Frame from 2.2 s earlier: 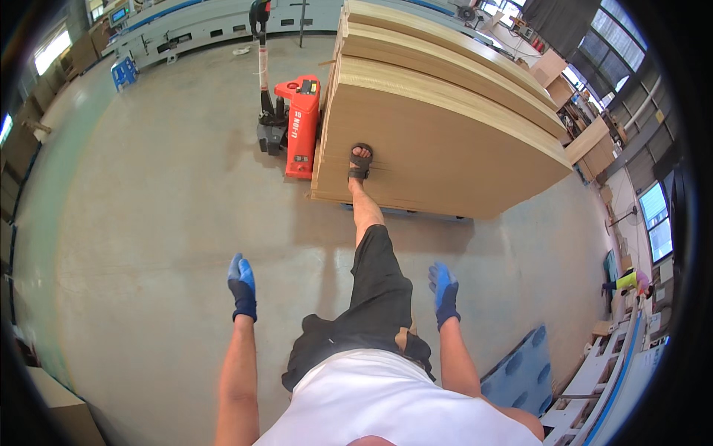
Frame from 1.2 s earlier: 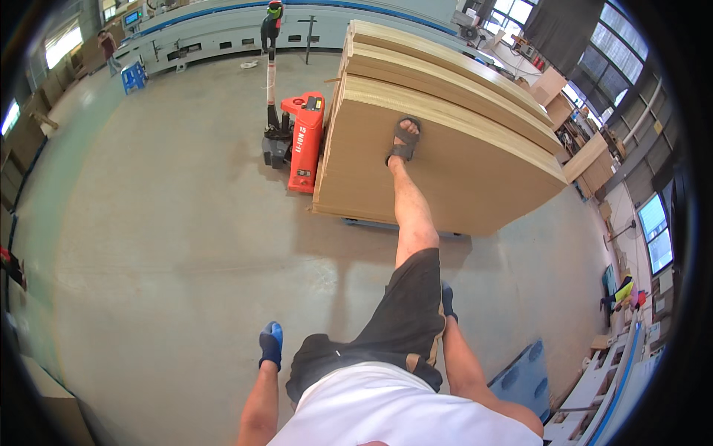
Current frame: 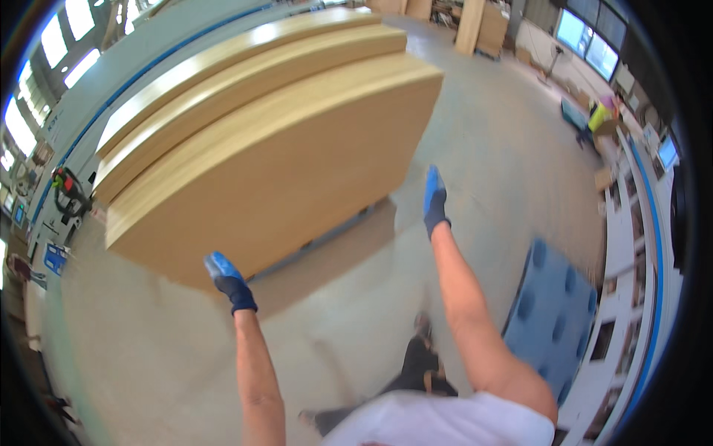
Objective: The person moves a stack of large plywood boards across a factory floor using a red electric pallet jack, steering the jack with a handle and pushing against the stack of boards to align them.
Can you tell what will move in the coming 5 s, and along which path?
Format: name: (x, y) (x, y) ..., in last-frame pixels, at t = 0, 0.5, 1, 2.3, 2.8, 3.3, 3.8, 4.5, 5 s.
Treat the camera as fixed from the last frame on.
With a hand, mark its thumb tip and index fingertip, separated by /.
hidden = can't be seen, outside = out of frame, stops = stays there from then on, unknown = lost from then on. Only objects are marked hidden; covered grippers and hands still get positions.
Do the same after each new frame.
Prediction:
red electric pallet jack: (71, 195) (71, 195) (71, 195) (71, 195) (71, 195) (71, 195) (71, 195) (71, 195) (76, 236)
stepped stack of plywood boards: (273, 156) (286, 163) (302, 161) (315, 172) (270, 174) (215, 149) stops
left hand: (216, 268)/(212, 264) (223, 205)/(217, 213) (249, 200)/(228, 213) (251, 234)/(242, 235) (275, 208)/(259, 223) (278, 233)/(269, 232) (238, 378)/(248, 380) (168, 428)/(177, 428) (127, 401)/(135, 400)
right hand: (429, 172)/(425, 167) (428, 107)/(434, 109) (417, 109)/(425, 107) (439, 132)/(435, 128) (441, 136)/(438, 137) (384, 224)/(381, 233) (228, 303)/(228, 307) (84, 182)/(94, 176) (76, 141)/(83, 157)

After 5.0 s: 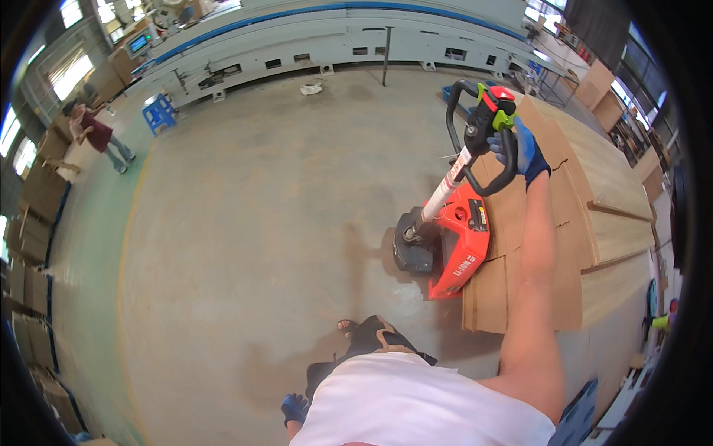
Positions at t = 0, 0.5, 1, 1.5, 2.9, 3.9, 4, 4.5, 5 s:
red electric pallet jack: (446, 234) (444, 221) (442, 238) (441, 235) (435, 231) (417, 236) (416, 233) (411, 227) (425, 228)
stepped stack of plywood boards: (557, 217) (557, 217) (493, 200) (483, 194) (472, 183) (424, 183) (420, 180) (413, 154) (453, 153)
left hand: (289, 391)/(296, 388) (228, 315)/(235, 318) (203, 265)/(205, 271) (216, 264)/(217, 266) (223, 257)/(228, 264) (196, 296)/(200, 300) (191, 303)/(195, 308) (179, 270)/(185, 276) (206, 232)/(213, 239)
right hand: (517, 114)/(496, 133) (357, 168)/(360, 184) (289, 232)/(304, 240) (293, 233)/(307, 239) (301, 238)/(315, 243) (310, 236)/(316, 240) (311, 236)/(317, 240) (302, 243)/(309, 246) (286, 241)/(305, 246)

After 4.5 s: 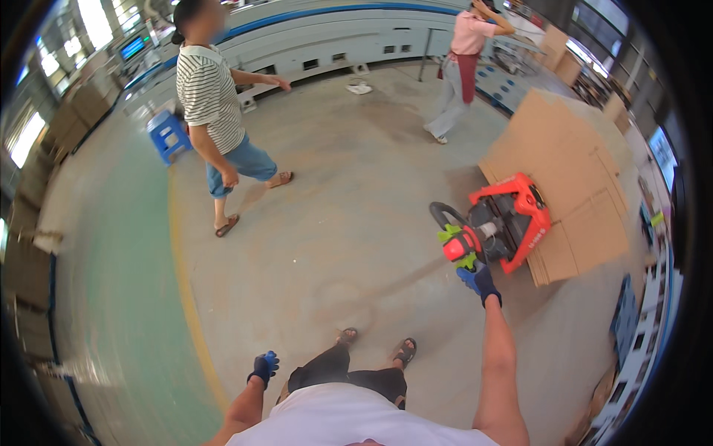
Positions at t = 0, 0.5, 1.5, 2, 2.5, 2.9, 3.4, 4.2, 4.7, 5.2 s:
red electric pallet jack: (504, 221) (522, 215) (550, 199) (579, 189) (581, 211) (570, 226) (573, 245) (560, 235) (561, 227) (562, 209)
stepped stack of plywood boards: (563, 178) (583, 176) (603, 161) (622, 158) (626, 182) (619, 189) (621, 209) (610, 195) (610, 187) (608, 172)
left hand: (270, 352)/(278, 354) (302, 296)/(306, 299) (436, 201)/(453, 198) (465, 185)/(481, 177) (470, 205)/(483, 200) (459, 222)/(463, 218) (453, 234)/(459, 227) (433, 230)/(444, 221) (436, 225)/(446, 222) (446, 225)/(454, 223)
right hand: (458, 270)/(462, 270) (453, 275)/(461, 272) (467, 279)/(470, 279) (505, 253)/(504, 254) (508, 270)/(507, 265) (491, 286)/(491, 278) (491, 298)/(491, 291) (460, 291)/(463, 285) (466, 292)/(468, 287) (483, 298)/(484, 295)

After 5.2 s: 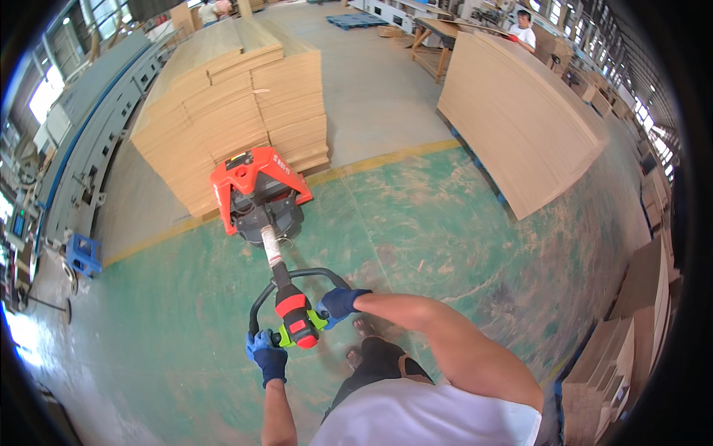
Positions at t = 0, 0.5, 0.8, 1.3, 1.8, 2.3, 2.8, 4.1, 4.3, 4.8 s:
red electric pallet jack: (260, 196) (252, 184) (247, 175) (225, 197) (255, 247) (301, 257) (310, 233) (288, 126) (274, 112) (224, 108)
stepped stack of plywood boards: (234, 106) (224, 98) (222, 98) (187, 111) (210, 160) (252, 161) (268, 119) (247, 21) (226, 5) outside
left hand: (274, 341)/(273, 335) (275, 340)/(269, 329) (270, 339)/(256, 320) (319, 401)/(299, 403) (451, 419)/(449, 418) (497, 373)/(494, 372) (532, 356)/(532, 353) (608, 278)/(608, 273) (622, 271)/(622, 266) (631, 258)/(630, 253)
right hand: (329, 329)/(325, 317) (338, 322)/(334, 310) (335, 315)/(333, 301) (320, 296)/(320, 283) (313, 300)/(314, 294) (322, 331)/(324, 323) (336, 343)/(340, 334) (469, 351)/(445, 337) (486, 333)/(456, 321) (481, 326)/(434, 307)

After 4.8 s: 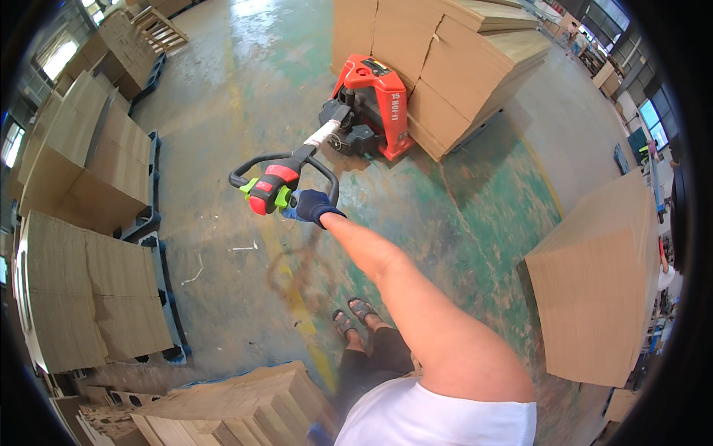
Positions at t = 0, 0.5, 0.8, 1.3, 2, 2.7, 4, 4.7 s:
red electric pallet jack: (362, 109) (359, 109) (355, 112) (352, 121) (350, 133) (332, 160) (300, 166) (318, 166)
stepped stack of plywood boards: (435, 61) (434, 56) (431, 57) (429, 68) (429, 81) (417, 98) (365, 99) (383, 101)
left hand: (313, 414)/(318, 414) (304, 399)/(309, 400) (297, 393)/(301, 393) (290, 390)/(294, 391) (282, 379)/(286, 381) (213, 237)/(212, 228) (200, 202)/(204, 194) (199, 207)/(204, 201)
right hand: (285, 214)/(295, 203) (281, 219)/(291, 209) (280, 223)/(289, 214) (275, 237)/(287, 222) (273, 249)/(283, 235) (273, 287)/(281, 272) (240, 266)/(246, 258) (235, 265)/(246, 258)

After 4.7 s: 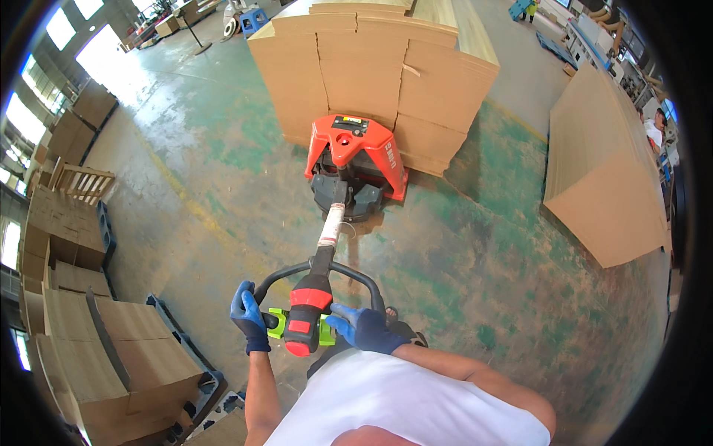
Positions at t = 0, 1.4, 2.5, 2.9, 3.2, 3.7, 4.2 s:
red electric pallet jack: (351, 167) (326, 177) (336, 180) (336, 180) (336, 181) (336, 183) (349, 181)
stepped stack of plywood boards: (373, 72) (346, 94) (359, 84) (359, 85) (359, 85) (359, 87) (373, 84)
right hand: (330, 320)/(335, 309) (326, 344)/(322, 302) (322, 344)/(318, 303) (322, 343)/(318, 303) (323, 343)/(319, 303) (325, 348)/(319, 310) (321, 356)/(332, 336)

